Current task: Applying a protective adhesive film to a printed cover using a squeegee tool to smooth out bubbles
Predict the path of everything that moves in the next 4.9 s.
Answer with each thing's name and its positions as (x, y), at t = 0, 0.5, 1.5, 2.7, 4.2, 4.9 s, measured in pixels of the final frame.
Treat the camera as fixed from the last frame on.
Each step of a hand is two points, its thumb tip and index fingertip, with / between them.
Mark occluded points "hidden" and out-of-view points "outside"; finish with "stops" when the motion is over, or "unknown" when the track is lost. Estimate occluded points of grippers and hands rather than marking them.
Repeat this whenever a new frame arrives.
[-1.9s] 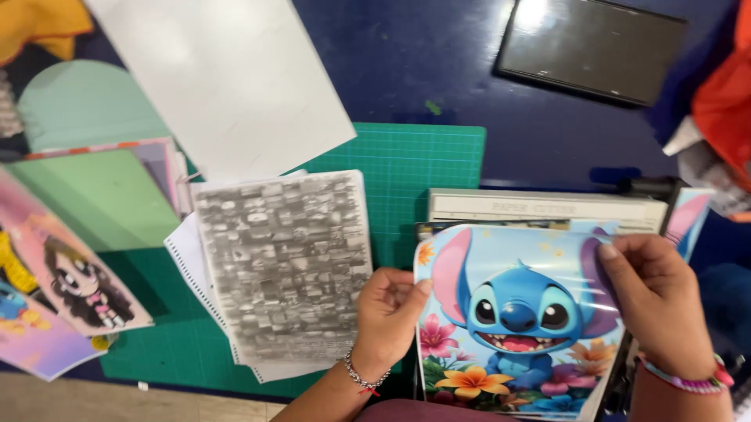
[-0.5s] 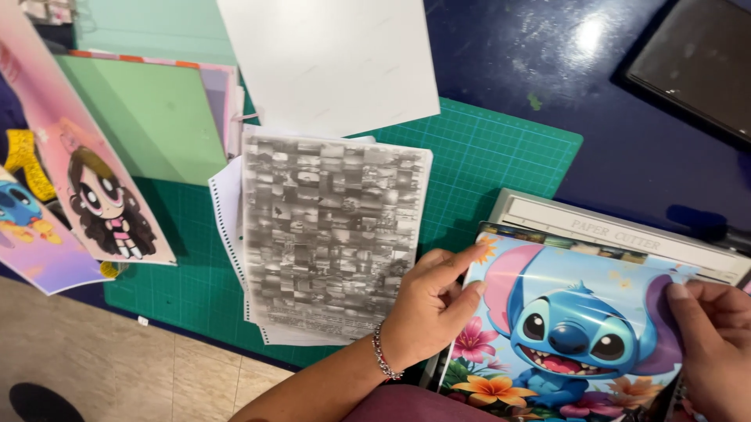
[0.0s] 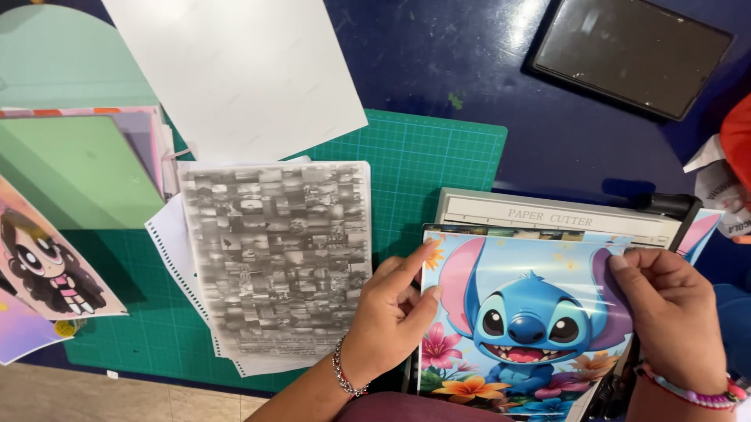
right hand: (615, 259)/(613, 267) (613, 257)/(613, 270) (618, 252)/(614, 269) (625, 253)/(628, 260) (609, 256)/(607, 273) (607, 257)/(606, 272)

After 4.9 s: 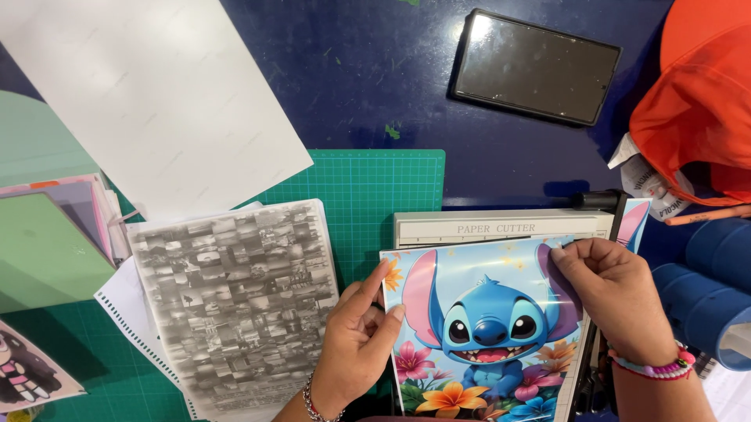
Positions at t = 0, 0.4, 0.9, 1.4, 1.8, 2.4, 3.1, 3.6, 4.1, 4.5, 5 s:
left hand: (397, 312)/(388, 265) (398, 312)/(388, 265) (398, 312)/(388, 266) (398, 312)/(389, 265) (398, 312)/(388, 266) (399, 312)/(389, 266) (400, 313)/(390, 265) (395, 314)/(383, 267) (394, 313)/(381, 275) (394, 312)/(389, 281) (404, 311)/(403, 283)
right hand: (556, 252)/(558, 267) (557, 251)/(559, 266) (558, 250)/(559, 266) (558, 250)/(560, 268) (557, 250)/(561, 268) (556, 249)/(563, 269) (539, 241)/(571, 276) (531, 241)/(567, 278) (532, 237)/(564, 272) (534, 240)/(566, 279) (548, 247)/(572, 281)

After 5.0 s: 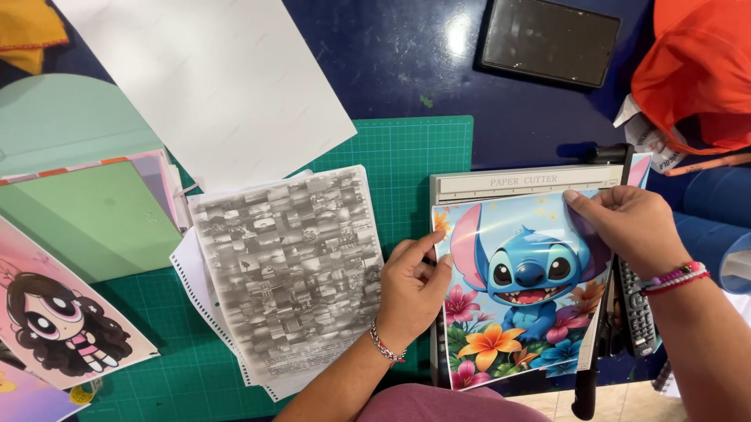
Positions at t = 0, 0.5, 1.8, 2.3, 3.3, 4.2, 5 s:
Stitch floral adhesive print: (523, 285) (522, 291) (522, 288) (525, 287) (548, 284) (548, 291) (543, 292)
left hand: (447, 259)/(444, 235) (449, 261)/(446, 236) (448, 259)/(446, 232) (453, 257)/(448, 231) (447, 238)/(458, 200) (436, 233)/(472, 211) (446, 247)/(469, 231)
right hand: (568, 197)/(592, 225) (583, 205)/(607, 207) (605, 182)/(594, 191) (450, 216)/(430, 214) (476, 218)/(459, 218) (564, 213)/(553, 213) (649, 231)/(633, 223)

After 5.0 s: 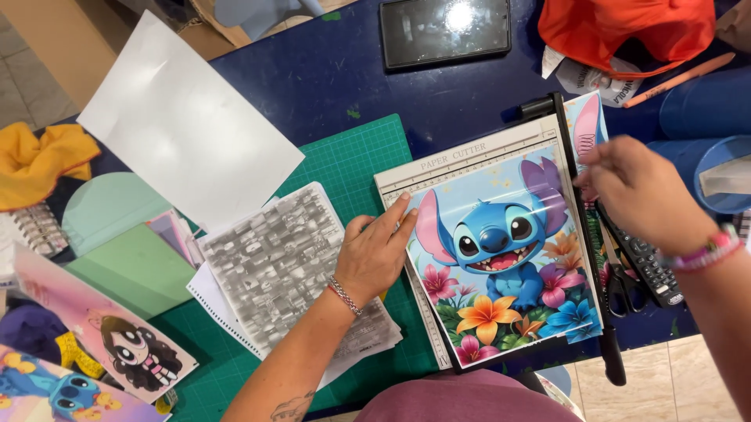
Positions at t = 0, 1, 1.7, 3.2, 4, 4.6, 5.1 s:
Stitch floral adhesive print: (499, 256) (487, 267) (493, 275) (468, 204) (453, 199) (499, 254) (491, 278)
left hand: (399, 234)/(416, 215) (408, 300)/(452, 281) (452, 326)/(481, 313) (437, 305)/(442, 277) (446, 322)/(447, 280) (435, 334)/(465, 276) (450, 353)/(452, 273)
right hand: (598, 171)/(586, 167) (526, 343)/(529, 345) (534, 350)/(550, 340) (466, 248)/(493, 242) (479, 240)/(488, 236) (495, 264)/(487, 262) (498, 306)/(511, 298)

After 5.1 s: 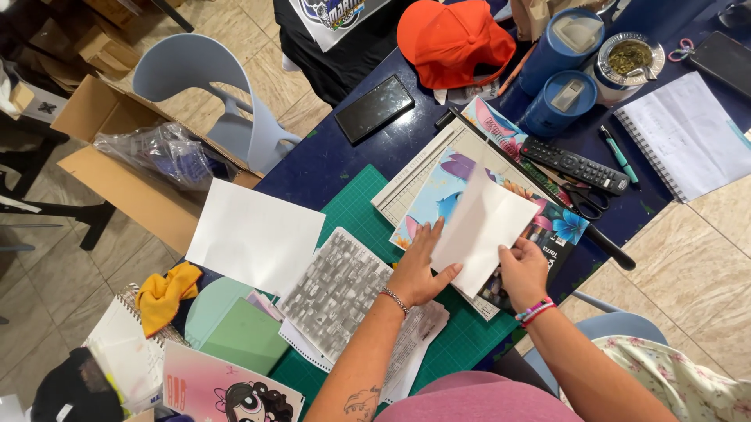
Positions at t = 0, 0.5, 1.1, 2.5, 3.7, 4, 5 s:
Stitch floral adhesive print: (475, 223) (480, 225) (474, 223) (455, 222) (437, 209) (437, 203) (454, 215)
dark photo-collage notebook cover: (534, 249) hidden hidden hidden (465, 206) (463, 187) hidden
left hand: (463, 269)/(442, 225) (466, 269)/(445, 242) (463, 289)/(485, 242) (508, 255)/(509, 243) (460, 226)/(462, 227) (453, 218)/(457, 222) (505, 229)/(500, 238)
right hand: (500, 247)/(510, 240) (535, 261)/(544, 253) (526, 269)/(522, 271) (503, 272)/(502, 271) (498, 276)/(481, 256) (492, 274)/(474, 251) (544, 234)/(554, 235)

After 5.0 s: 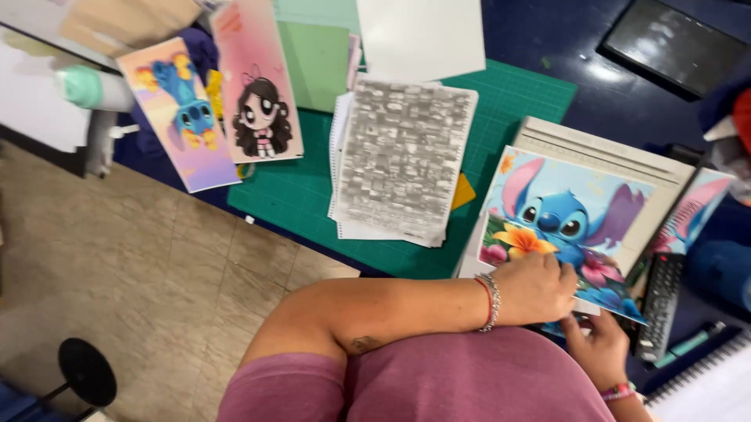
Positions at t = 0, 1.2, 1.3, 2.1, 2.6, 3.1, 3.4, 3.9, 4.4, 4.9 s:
Stitch floral adhesive print: (561, 232) (556, 244) (559, 237) (553, 234) (557, 246) (562, 247) (557, 242) (551, 241) (549, 244) (554, 247)
yellow squeegee with black edge: (462, 191) (462, 191) (462, 191) (510, 168) (548, 149) (563, 168) (553, 163) (545, 174) (524, 202) (511, 224)
left hand: (570, 292)/(555, 288) (559, 326)/(551, 325) (557, 324)/(547, 323) (545, 310)/(538, 312) (555, 314)/(548, 319) (555, 308)/(547, 310) (554, 308)/(550, 306) (552, 308)/(549, 307) (552, 312)/(551, 313) (547, 308)/(544, 315)
right hand: (568, 316)/(570, 323) (517, 233)/(521, 229) (473, 207)/(478, 186) (458, 206)/(474, 188) (550, 159)/(562, 136) (573, 162)/(574, 142) (567, 158)/(565, 143) (557, 171)/(555, 158) (534, 202)/(531, 192) (521, 221)/(520, 209)

